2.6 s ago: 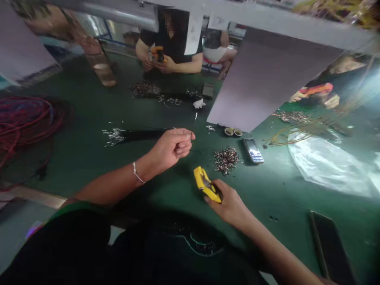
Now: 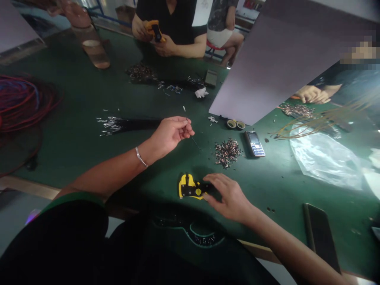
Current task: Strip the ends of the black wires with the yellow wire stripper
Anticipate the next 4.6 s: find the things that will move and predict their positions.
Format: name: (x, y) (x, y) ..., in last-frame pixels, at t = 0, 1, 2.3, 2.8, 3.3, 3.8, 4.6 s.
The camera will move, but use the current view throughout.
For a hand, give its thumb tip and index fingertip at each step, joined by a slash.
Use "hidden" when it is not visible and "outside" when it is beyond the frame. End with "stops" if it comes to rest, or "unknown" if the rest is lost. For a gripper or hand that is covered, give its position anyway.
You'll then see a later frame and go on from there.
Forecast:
yellow and black wire stripper: (201, 190) (220, 166) (232, 176) (219, 173) stops
left hand: (189, 123)/(190, 122) (189, 121)/(190, 119) (190, 123)/(192, 120) (191, 124)/(192, 122) (192, 125)/(193, 123) (192, 126)/(194, 126) (193, 128)/(196, 128)
right hand: (206, 194)/(202, 183) (221, 174)/(224, 164) (223, 196)/(215, 174) (212, 196)/(203, 172) (209, 195)/(200, 171) (206, 189)/(200, 173) (206, 185)/(206, 181)

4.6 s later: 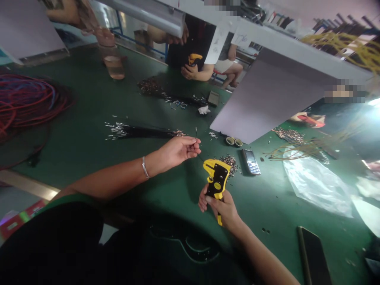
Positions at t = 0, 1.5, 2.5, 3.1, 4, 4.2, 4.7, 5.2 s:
yellow and black wire stripper: (217, 185) (219, 184) (224, 180) (223, 181) (217, 180) (217, 180) (216, 178) (220, 179)
short black wire with white tip: (198, 145) (199, 154) (199, 136) (204, 162) (202, 161) (202, 160) (199, 158) (203, 159)
left hand: (197, 141)/(200, 142) (203, 152)/(206, 151) (197, 136)/(205, 131) (206, 161)/(210, 164) (204, 163)/(203, 168) (204, 162)/(204, 166) stops
right hand: (206, 197)/(205, 194) (206, 192)/(208, 191) (211, 190)/(213, 187) (211, 190)/(212, 188) (208, 192)/(210, 188) (209, 192)/(210, 188) (211, 192)/(211, 187) (212, 192)/(212, 187)

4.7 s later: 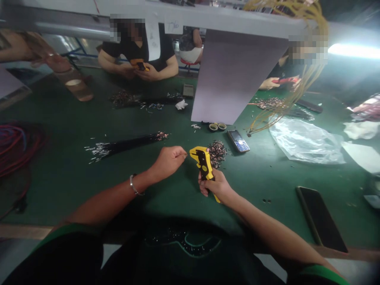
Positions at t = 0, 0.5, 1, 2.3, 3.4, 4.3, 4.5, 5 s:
yellow and black wire stripper: (205, 169) (208, 169) (204, 168) (223, 170) (211, 179) (207, 181) (201, 182) (216, 183)
short black wire with white tip: (183, 154) (187, 154) (186, 156) (187, 149) (184, 151) (182, 149) (179, 148) (185, 152)
left hand: (187, 156)/(188, 161) (186, 156)/(188, 160) (185, 158)/(187, 163) (190, 144)/(194, 143) (189, 150)/(187, 153) (185, 150)/(186, 152) (183, 148)/(183, 149) (188, 152)/(188, 155)
right hand: (203, 184)/(202, 178) (203, 183)/(203, 178) (204, 183)/(203, 180) (215, 190)/(214, 183) (212, 204)/(208, 196) (203, 202)/(204, 195) (201, 200)/(200, 193) (219, 209)/(213, 200)

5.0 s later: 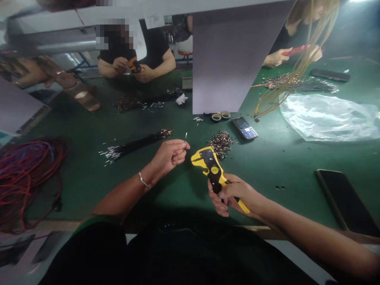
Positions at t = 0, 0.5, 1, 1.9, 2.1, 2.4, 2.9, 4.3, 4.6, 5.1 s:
yellow and black wire stripper: (216, 173) (224, 173) (217, 178) (207, 185) (210, 187) stops
short black wire with white tip: (185, 146) (187, 149) (180, 142) (173, 148) (176, 152) (180, 154) (181, 148) (184, 158) (180, 152) (180, 155)
left hand: (188, 146)/(188, 149) (192, 149)/(191, 152) (184, 140)/(184, 142) (174, 139)/(179, 141) (177, 145)/(181, 145) (180, 149)/(185, 149) (185, 142)/(187, 146) (197, 163)/(201, 161) (194, 158)/(197, 157) (195, 159)/(198, 158)
right hand: (221, 198)/(215, 189) (233, 200)/(222, 190) unknown

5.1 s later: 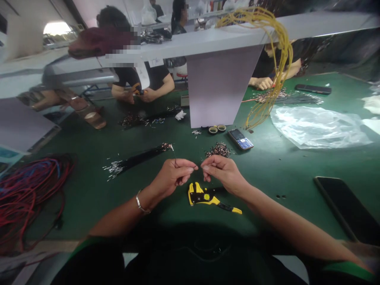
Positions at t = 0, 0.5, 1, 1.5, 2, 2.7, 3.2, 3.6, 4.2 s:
short black wire with white tip: (180, 167) (181, 173) (182, 174) (185, 175) (185, 183) (184, 182) (190, 195) (187, 176) (180, 168)
left hand: (194, 170)/(197, 169) (193, 175)/(198, 174) (194, 174)/(196, 177) (196, 173)/(199, 179) (194, 173)/(197, 179) (197, 175)/(200, 181) (197, 180)/(199, 189) (195, 174)/(199, 179) (192, 167)/(193, 172)
right hand: (203, 167)/(203, 168) (201, 172)/(202, 172) (201, 174)/(200, 173) (205, 174)/(203, 173) (203, 173)/(201, 173) (205, 176)/(202, 175) (206, 175)/(203, 177) (203, 174)/(203, 174) (211, 175)/(210, 173)

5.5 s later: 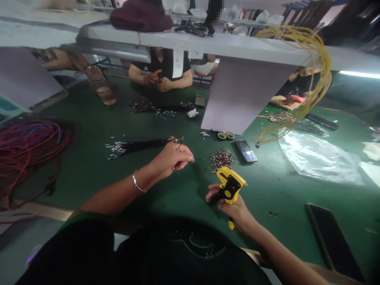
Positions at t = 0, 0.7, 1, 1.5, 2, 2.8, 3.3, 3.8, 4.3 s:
yellow and black wire stripper: (229, 192) (218, 188) (215, 186) (214, 186) (212, 187) (213, 188) (213, 188) (213, 187) (210, 186)
short black wire with white tip: (180, 150) (184, 153) (185, 153) (185, 153) (186, 153) (187, 155) (187, 155) (187, 155) (191, 149)
left hand: (193, 158)/(192, 160) (196, 167)/(193, 170) (196, 169)/(194, 171) (194, 168)/(192, 171) (194, 169)/(193, 172) (193, 169)/(192, 172) (191, 170)/(192, 172) (193, 166)/(192, 168) (194, 150)/(195, 150)
right hand: (220, 206)/(212, 189) (211, 204)/(201, 189) (208, 204)/(198, 190) (208, 205)/(198, 192) (207, 206)/(197, 195) (205, 205)/(199, 198) (204, 205)/(200, 199) (198, 197)/(202, 197) (198, 193)/(202, 193)

